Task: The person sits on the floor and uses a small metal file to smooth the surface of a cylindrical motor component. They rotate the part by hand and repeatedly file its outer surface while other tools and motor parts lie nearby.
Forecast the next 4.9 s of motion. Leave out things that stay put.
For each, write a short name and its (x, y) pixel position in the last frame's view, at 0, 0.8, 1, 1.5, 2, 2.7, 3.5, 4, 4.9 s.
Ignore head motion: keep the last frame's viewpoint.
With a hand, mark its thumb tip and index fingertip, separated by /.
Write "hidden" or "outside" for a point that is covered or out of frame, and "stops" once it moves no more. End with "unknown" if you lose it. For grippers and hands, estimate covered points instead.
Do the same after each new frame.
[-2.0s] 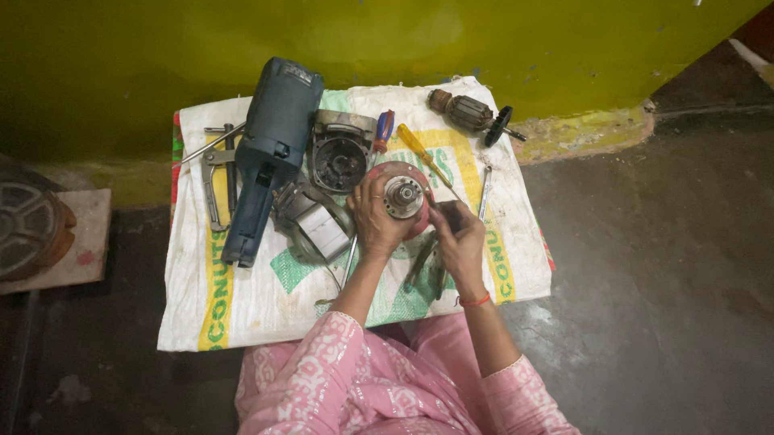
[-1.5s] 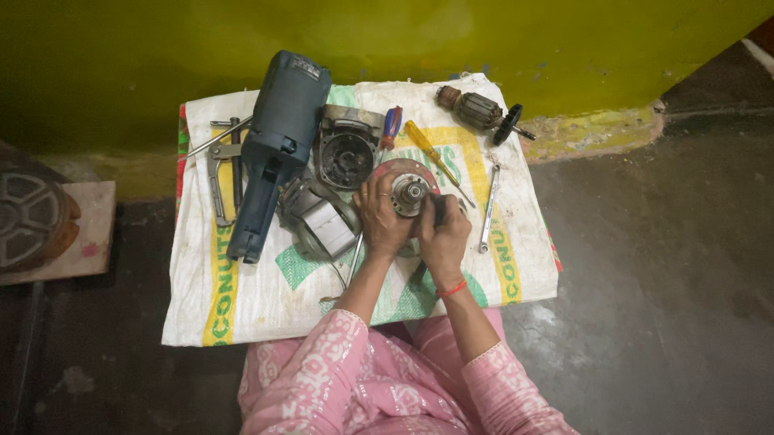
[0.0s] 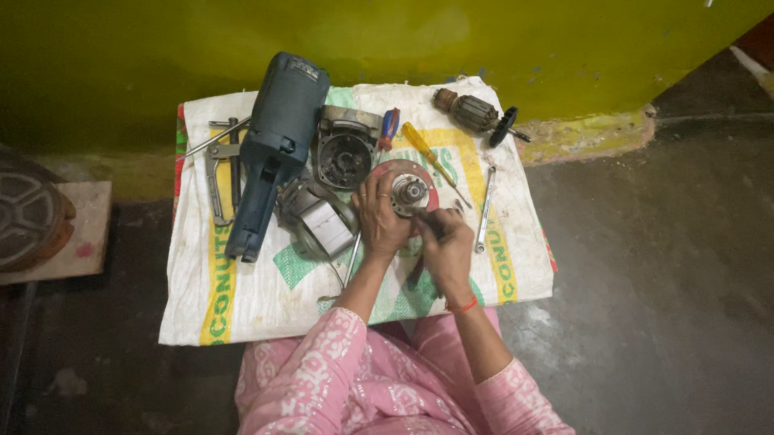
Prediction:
small dark metal file: (431, 222) (446, 202) (438, 200) (439, 208) (438, 212) (439, 199) (439, 208) (441, 199) (438, 205)
left hand: (424, 202)/(395, 168) (431, 200)/(397, 169) (439, 214)/(394, 170) (428, 209)/(397, 170) (423, 208)/(395, 171) (431, 205)/(399, 166) (429, 197)/(398, 167) (420, 201)/(391, 173) (422, 198)/(393, 170)
right hand: (419, 222)/(420, 212) (440, 205)/(439, 190) (433, 221)/(432, 197) (429, 211)/(436, 202) (425, 207)/(430, 206) (430, 195)/(434, 194) (428, 197)/(431, 203) (430, 200)/(434, 205) (428, 201)/(434, 210)

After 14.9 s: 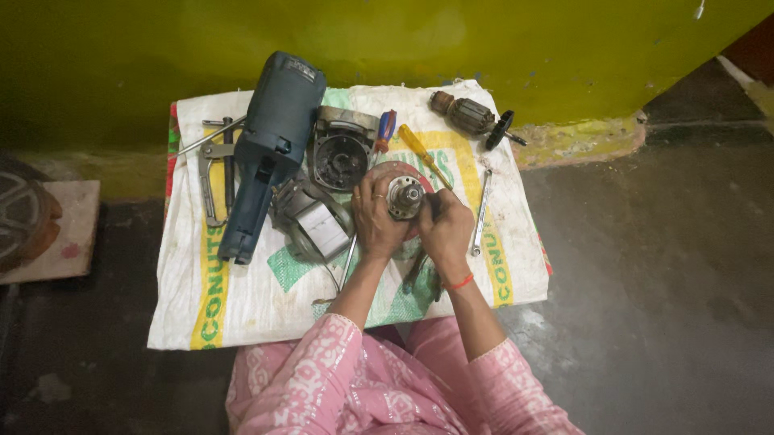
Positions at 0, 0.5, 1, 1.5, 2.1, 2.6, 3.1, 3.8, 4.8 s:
small dark metal file: (434, 205) (437, 196) (437, 215) (449, 215) (436, 218) (431, 216) (428, 216) (436, 204) (431, 194)
left hand: (417, 200)/(395, 170) (418, 200)/(397, 168) (423, 204)/(394, 170) (425, 215)/(390, 170) (423, 204)/(392, 170) (420, 198)/(393, 168) (426, 205)/(391, 172) (418, 200)/(390, 173) (414, 196)/(390, 171)
right hand: (425, 194)/(430, 197) (428, 193)/(436, 200) (426, 208)/(431, 213) (433, 206)/(434, 205) (426, 205)/(430, 216) (422, 208)/(429, 220) (423, 211)/(423, 208) (423, 203)/(424, 197) (425, 198)/(425, 191)

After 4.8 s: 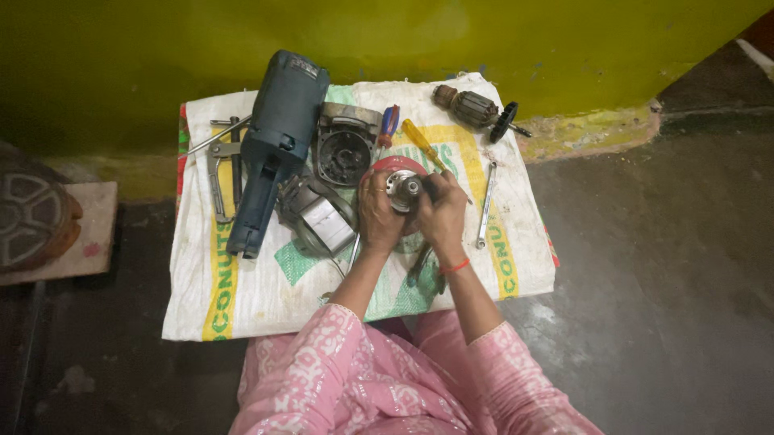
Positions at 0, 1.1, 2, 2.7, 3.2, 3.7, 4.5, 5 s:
small dark metal file: (429, 188) (426, 207) (433, 199) (431, 203) (435, 195) (433, 200) (435, 205) (435, 197)
right hand: (423, 193)/(423, 186) (421, 209)/(419, 196) (421, 196)/(425, 195) stops

